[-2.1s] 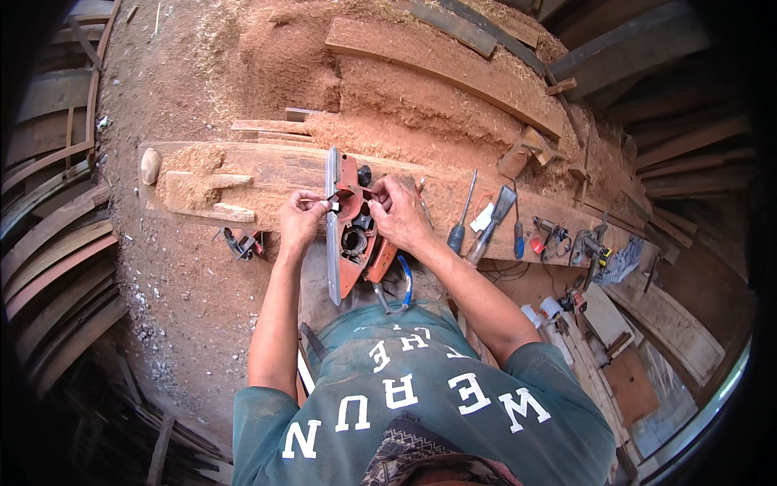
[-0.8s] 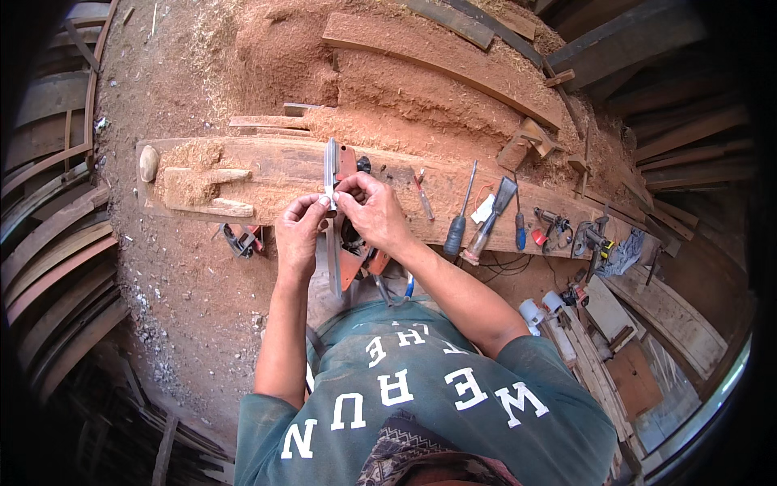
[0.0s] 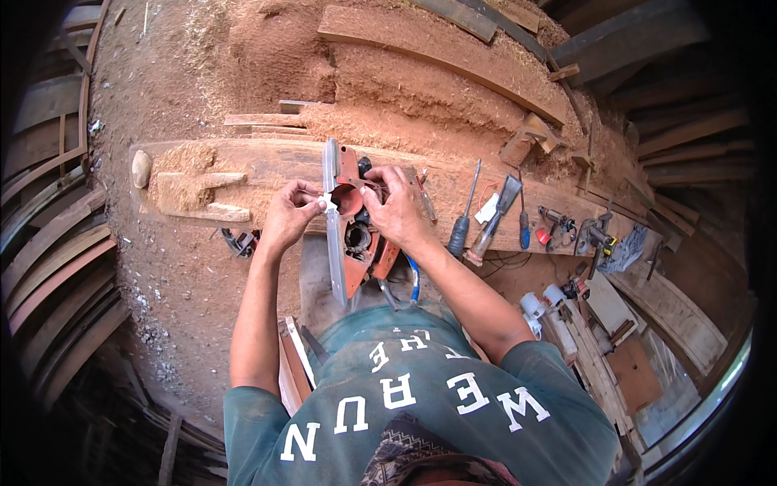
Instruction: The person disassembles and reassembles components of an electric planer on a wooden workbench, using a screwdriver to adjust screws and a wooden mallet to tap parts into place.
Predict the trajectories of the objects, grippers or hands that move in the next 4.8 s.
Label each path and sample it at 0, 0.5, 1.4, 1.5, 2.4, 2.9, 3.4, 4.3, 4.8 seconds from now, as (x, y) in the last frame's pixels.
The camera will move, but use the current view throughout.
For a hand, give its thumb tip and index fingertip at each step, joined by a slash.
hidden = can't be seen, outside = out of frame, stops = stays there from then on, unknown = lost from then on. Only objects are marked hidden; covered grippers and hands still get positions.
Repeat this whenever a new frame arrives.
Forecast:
left hand: (320, 202)/(319, 195) (322, 204)/(320, 204) (320, 207)/(317, 205) (319, 207)/(317, 205) (300, 227)/(328, 204) (296, 227)/(326, 211) (298, 223)/(325, 210) (303, 221)/(325, 210) (302, 217)/(328, 209)
right hand: (365, 189)/(370, 175) (356, 193)/(358, 181) stops

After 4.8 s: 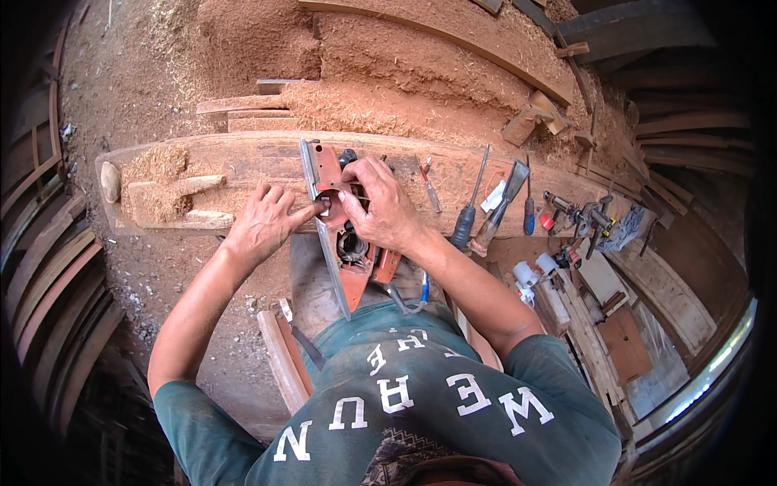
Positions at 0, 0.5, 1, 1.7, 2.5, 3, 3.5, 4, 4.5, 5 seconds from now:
small white shim strip: hidden hidden hidden (280, 212) (311, 217) (317, 213) hidden hidden hidden (306, 218)
left hand: (292, 217)/(320, 204) (288, 222)/(317, 208) (291, 219)/(319, 203) (272, 218)/(269, 206) (318, 222)/(317, 212) (332, 218)/(326, 206) (319, 225)/(322, 210) (318, 228)/(328, 208) (314, 229)/(324, 208) (314, 222)/(315, 203)
right hand: (347, 194)/(349, 177) (348, 195)/(349, 178) (347, 196)/(349, 180) (343, 198)/(344, 180) (365, 208)/(354, 192) (352, 222)/(344, 203) (330, 239)/(357, 223) (336, 235)/(347, 214) (367, 229)/(350, 208) (363, 227)/(359, 212)

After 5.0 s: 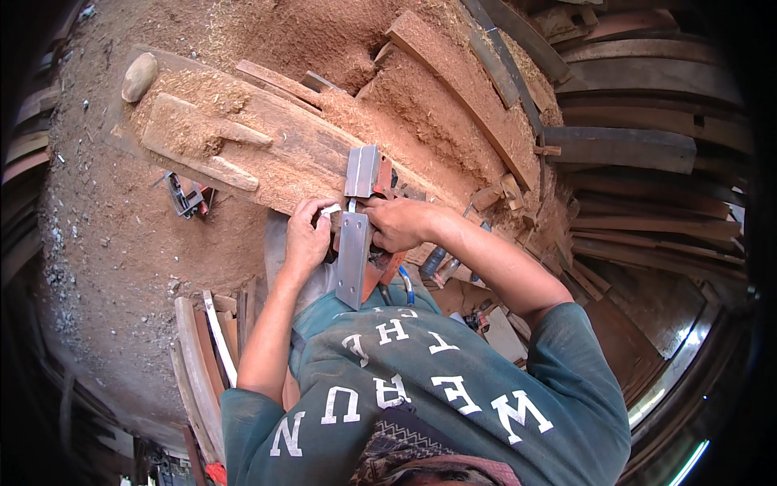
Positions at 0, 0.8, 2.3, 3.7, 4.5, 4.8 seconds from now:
orange electric planer body: (363, 228) (364, 230) (370, 238) (363, 210) (382, 218) (375, 223)
small silvery-white shim strip: (352, 205) (351, 208) (343, 205) (435, 226) (432, 263) (430, 280)
small white shim strip: (330, 210) (333, 204) (322, 213) (341, 159) stops
left hand: (324, 217)/(331, 201) (325, 210)/(323, 200) (318, 217)/(315, 210) (368, 258)/(331, 222) (354, 254)/(346, 226) (424, 283)/(421, 275)
right hand: (373, 234)/(367, 222) (380, 234)/(367, 225) (340, 191)/(337, 190) (441, 230)/(437, 226) (434, 267)/(434, 267) (434, 281)/(432, 280)

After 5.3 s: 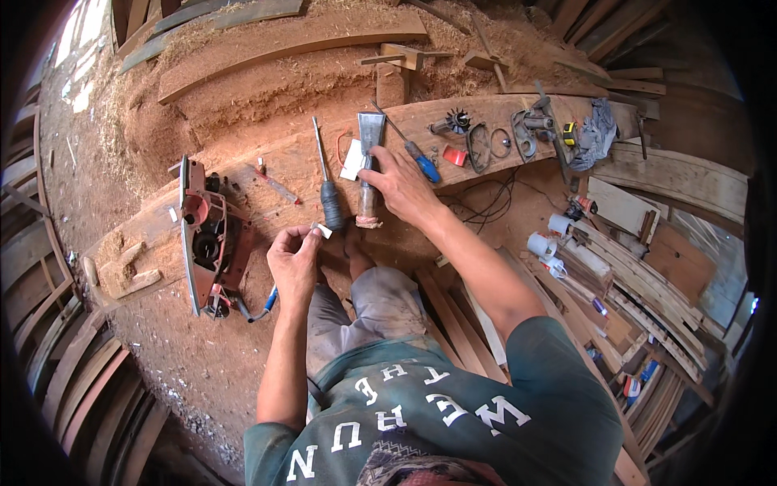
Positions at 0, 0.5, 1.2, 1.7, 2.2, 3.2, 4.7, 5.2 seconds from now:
wide chisel with wooden handle: (369, 168) (382, 166) (469, 185) (453, 180) (440, 174) (427, 209) (429, 219) (431, 214)
small silvery-white shim strip: (324, 231) (349, 209) (392, 181) stops
left hand: (314, 230)/(313, 231) (345, 210)/(345, 212) (383, 192)/(380, 181) (387, 204)/(391, 184) (391, 203)/(391, 182) (387, 196)/(386, 179) (389, 203)/(389, 186) (390, 201)/(389, 186)
right hand: (384, 181)/(367, 173) (387, 170)/(377, 151) (437, 186)/(443, 174) (421, 184)/(425, 174) (412, 185)/(407, 173) (400, 195)/(407, 180) stops

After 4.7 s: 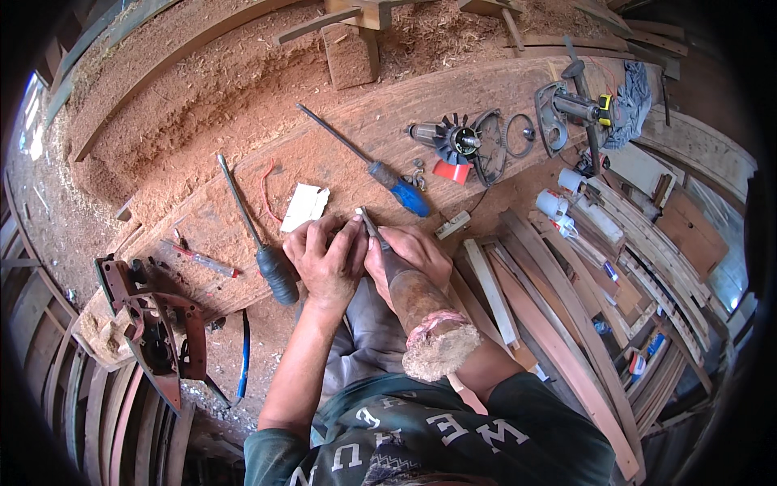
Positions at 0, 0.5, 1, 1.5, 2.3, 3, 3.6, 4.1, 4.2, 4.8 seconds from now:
wide chisel with wooden handle: (413, 295) (417, 283) (432, 239) (422, 163) (419, 164) (426, 159) (458, 165) (455, 176) (455, 175) (443, 176)
left hand: (362, 238)/(358, 220) (362, 236)/(358, 219) (359, 230)/(357, 215) (354, 221)/(353, 208) (355, 221)/(350, 207) (334, 229)/(336, 214) (355, 205)/(370, 187) (344, 211)/(362, 197) (344, 214)/(365, 199) (342, 208)/(363, 191)
right hand: (370, 247)/(381, 229) (374, 246)/(376, 229) (385, 232)/(373, 224) (372, 200)/(376, 193) (369, 199)/(379, 197) (382, 205)/(367, 198) (421, 172)/(397, 179) (423, 182)/(396, 182) (423, 182)/(397, 181) (386, 217)/(376, 202)

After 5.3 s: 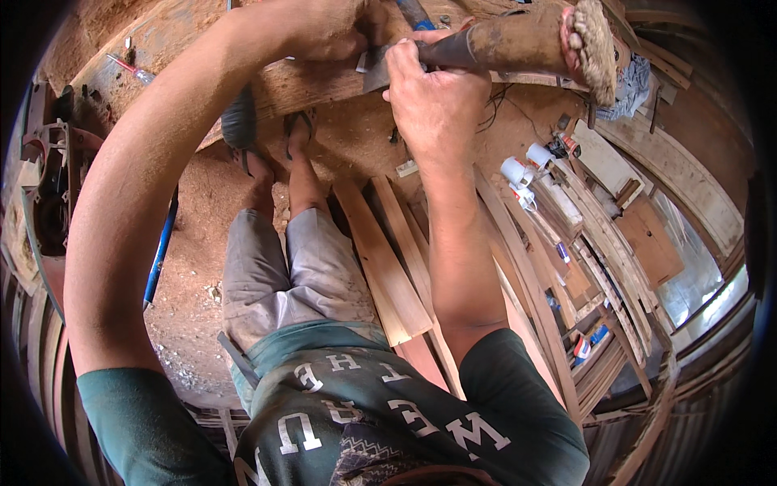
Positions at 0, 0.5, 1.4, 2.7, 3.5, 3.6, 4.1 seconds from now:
wide chisel with wooden handle: (492, 46) (495, 33) (493, 47) (491, 72) (470, 85) (470, 96) (516, 140)
left hand: (345, 48)/(367, 37) (342, 46)/(363, 36) (342, 48)/(367, 32) (346, 52)/(364, 40) (354, 55)/(367, 40) (354, 60)/(373, 43) (351, 48)/(346, 25)
right hand: (407, 45)/(405, 38) (400, 36)/(404, 50) (392, 45)/(400, 47) (399, 64)/(412, 54) (382, 86)/(387, 78) (382, 97)/(387, 92) (469, 120)/(480, 104)

